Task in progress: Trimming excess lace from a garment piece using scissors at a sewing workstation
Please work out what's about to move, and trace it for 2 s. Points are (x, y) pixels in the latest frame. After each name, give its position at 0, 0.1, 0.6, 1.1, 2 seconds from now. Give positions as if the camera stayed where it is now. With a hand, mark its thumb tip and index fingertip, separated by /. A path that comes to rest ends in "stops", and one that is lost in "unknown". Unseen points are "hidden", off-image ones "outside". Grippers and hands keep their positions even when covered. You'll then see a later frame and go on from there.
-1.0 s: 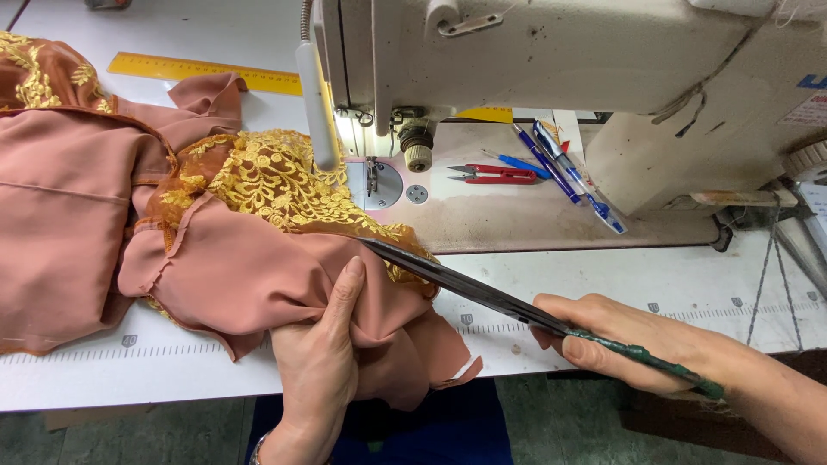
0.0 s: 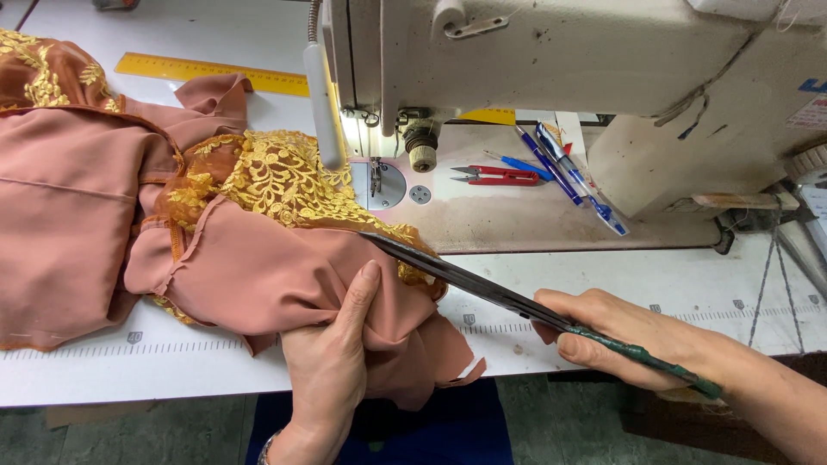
large scissors with green handles: (523, 307) (524, 308) (522, 307) (521, 305) (529, 228)
left hand: (368, 268)/(338, 244) (370, 269)/(339, 245) (374, 272)/(350, 254) (372, 273)/(348, 251) (362, 278)/(351, 267)
right hand: (558, 343)/(563, 352) (559, 344)/(561, 352) (557, 345)/(550, 351) (556, 342)/(558, 350) (535, 263)/(532, 227)

